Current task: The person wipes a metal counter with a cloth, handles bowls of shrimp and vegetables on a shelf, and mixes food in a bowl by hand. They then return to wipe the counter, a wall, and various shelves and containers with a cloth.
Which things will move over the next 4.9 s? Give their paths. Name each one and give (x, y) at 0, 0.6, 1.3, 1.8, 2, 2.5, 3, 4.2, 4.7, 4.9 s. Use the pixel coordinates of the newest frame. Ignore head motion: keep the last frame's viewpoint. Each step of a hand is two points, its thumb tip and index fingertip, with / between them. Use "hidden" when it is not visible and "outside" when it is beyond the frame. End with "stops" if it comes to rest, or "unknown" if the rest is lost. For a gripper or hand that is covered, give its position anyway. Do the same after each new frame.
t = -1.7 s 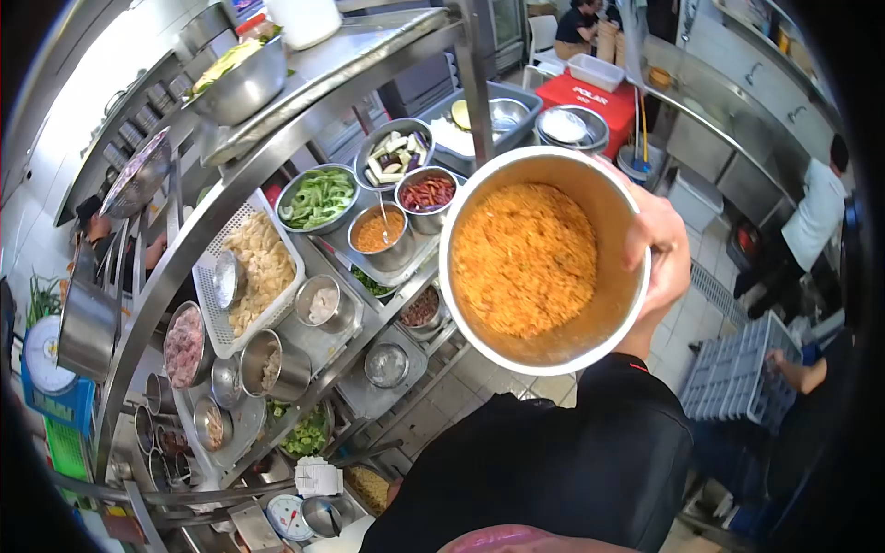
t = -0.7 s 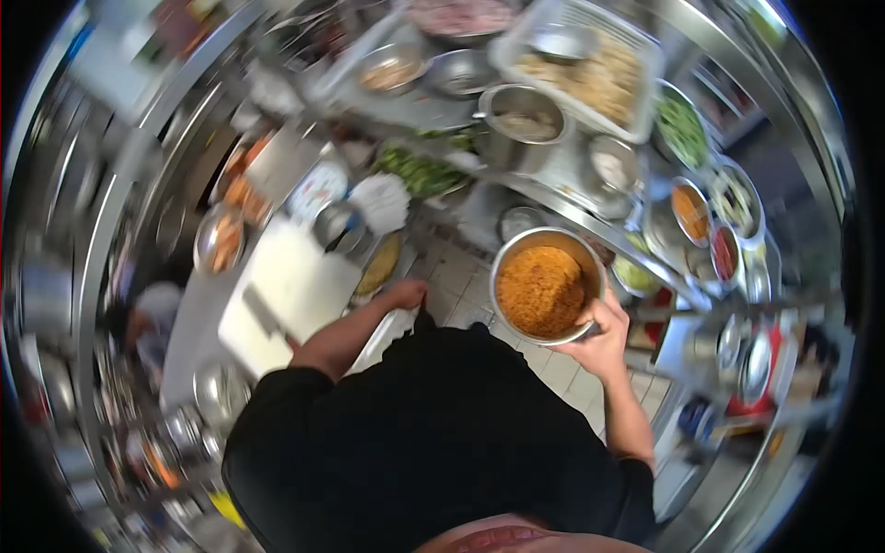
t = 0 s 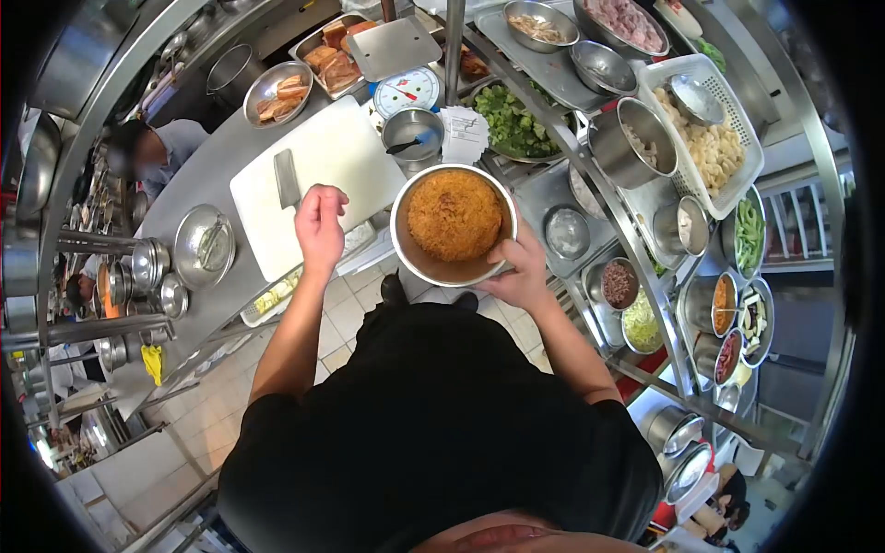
steel pot of orange crumbs: (454, 225) (381, 209) (396, 197) (354, 186) (344, 191) (341, 172) (326, 182) hidden hidden hidden
left hand: (338, 194)/(351, 200) (368, 229)/(376, 219) (355, 183)/(368, 177) (325, 189)/(331, 190) (317, 191)/(320, 181) (306, 172)/(310, 149) (294, 177)/(296, 151) (389, 302)/(385, 288) (327, 355)/(309, 343) (319, 385)/(301, 376)
right hand: (464, 276)/(491, 259) (389, 259)/(411, 242) (396, 238)/(425, 226) (352, 226)/(372, 207) (360, 217)/(375, 192) (376, 191)/(383, 168) (354, 193)/(367, 162) unknown

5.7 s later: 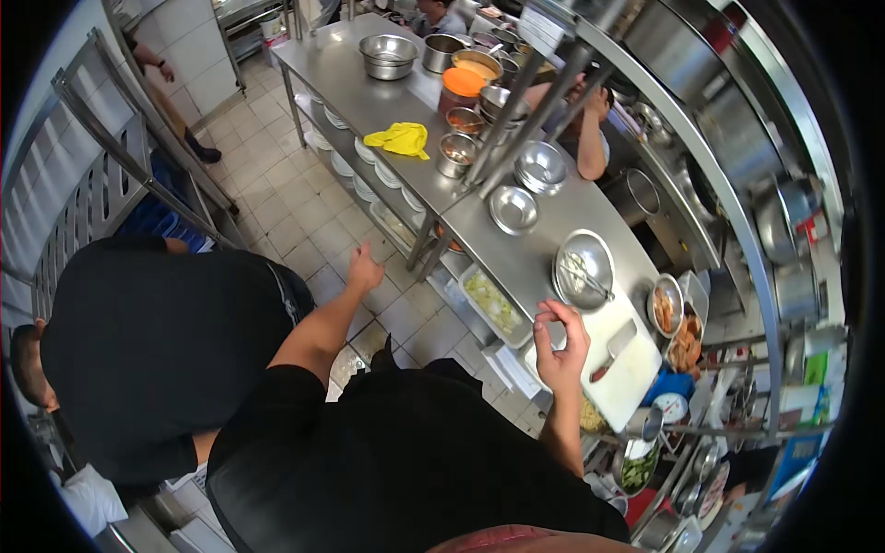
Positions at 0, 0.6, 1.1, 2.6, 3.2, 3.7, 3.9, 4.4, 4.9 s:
yellow cloth: (400, 140) (402, 137) (404, 146) (354, 96) (336, 78) (332, 81) (312, 68) (289, 49) (284, 42)
left hand: (381, 264)/(368, 241) (409, 150)/(401, 130) (404, 138)/(400, 131) (350, 87)/(349, 78) (341, 78)/(341, 68) (330, 84)/(337, 76) (311, 70)/(316, 62) (288, 52)/(292, 45) (277, 46)/(283, 42)
right hand: (538, 324)/(548, 302) (485, 195)/(485, 176) (449, 130)/(449, 117) (417, 73)/(416, 74) (374, 46)/(373, 45) (342, 50)/(341, 50) (325, 48)/(326, 48) (273, 33)/(274, 33) (270, 27)/(270, 28)

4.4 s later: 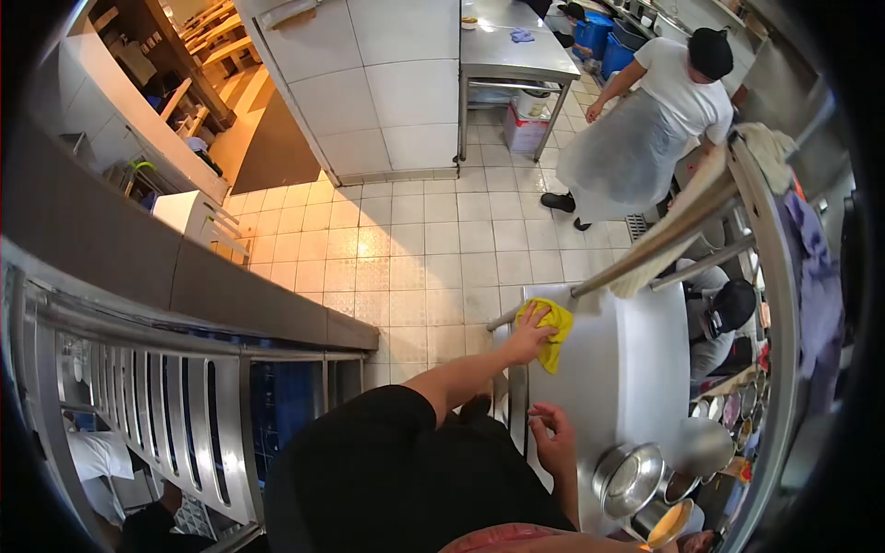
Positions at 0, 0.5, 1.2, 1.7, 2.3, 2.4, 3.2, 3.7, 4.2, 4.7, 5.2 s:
yellow cloth: (549, 329) (552, 284) (459, 154) (470, 114) (572, 235) (576, 223) (590, 287) hidden hidden hidden hidden
left hand: (544, 340)/(557, 331) (536, 288)/(549, 280) (455, 164)/(463, 145) (440, 112)/(445, 118) (453, 139)/(447, 141) (429, 151)/(419, 153) (497, 111)/(495, 114) (463, 115)/(462, 119) (451, 117)/(446, 120) (502, 99)/(495, 102) (536, 44)/(535, 45)
right hand: (534, 420)/(538, 407) (547, 305)/(546, 297) (473, 174)/(480, 171) (500, 129)/(504, 132) (566, 243)/(559, 252) (564, 236)/(562, 256) (528, 232)/(543, 248) (549, 143)/(554, 150) (546, 159)/(550, 165) (562, 119)/(563, 126) (588, 114)/(587, 119)

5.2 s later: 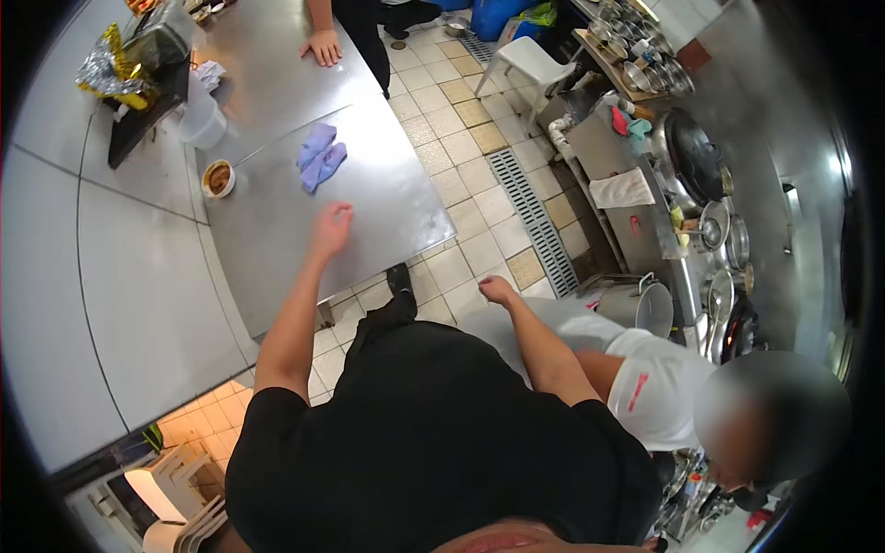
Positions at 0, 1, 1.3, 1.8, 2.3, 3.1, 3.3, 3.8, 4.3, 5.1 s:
purple cloth: (321, 156) (340, 157) (377, 184) (377, 134) (389, 140) (408, 150) (454, 117) (446, 51) (463, 49) (438, 34)
left hand: (350, 213)/(348, 208) (364, 156)/(335, 156) (401, 177)/(371, 182) (403, 129)/(375, 126) unknown
right hand: (479, 288)/(479, 291) (544, 204)/(543, 209) (567, 187)/(569, 189) (532, 134)/(532, 138) (543, 102)/(547, 106) (466, 47)/(469, 50) (466, 56)/(468, 59) (448, 57)/(437, 62) (452, 39)/(453, 54) (438, 21)/(437, 34)

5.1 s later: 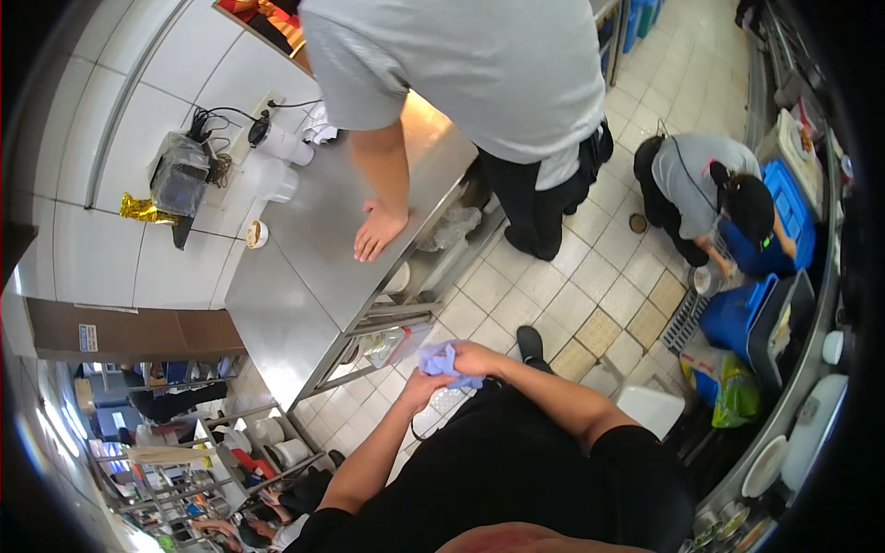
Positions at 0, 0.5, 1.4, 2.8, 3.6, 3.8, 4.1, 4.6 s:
purple cloth: (445, 364) (442, 382) (289, 346) (237, 297) (238, 289) (240, 288) (225, 290) (152, 258)
left hand: (451, 378)/(451, 363) (444, 391)/(447, 381) (284, 349)/(276, 349) (223, 299)/(228, 307) (229, 286)/(223, 296) (228, 290)/(223, 304) (216, 280)/(214, 290) (142, 260)/(131, 272)
right hand: (437, 365)/(439, 364) (442, 382)/(442, 374) (335, 343)/(336, 325) (296, 293)/(295, 289) stops

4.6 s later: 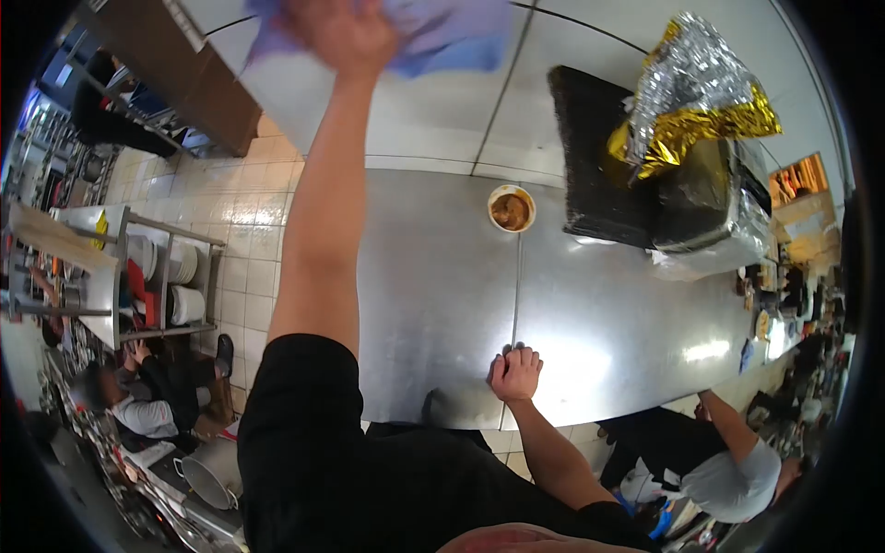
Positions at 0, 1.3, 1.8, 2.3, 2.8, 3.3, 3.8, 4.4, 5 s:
purple cloth: (394, 30) (460, 178) (542, 165) (543, 180) (526, 185) (525, 182) (477, 179) (329, 203) (317, 368)
left hand: outside (463, 181)/(464, 164) (521, 172)/(533, 164) (520, 186)/(532, 187) (506, 189)/(526, 190) (506, 187)/(530, 184) (456, 189)/(475, 179) (341, 210)/(322, 203) (323, 364)/(309, 362)

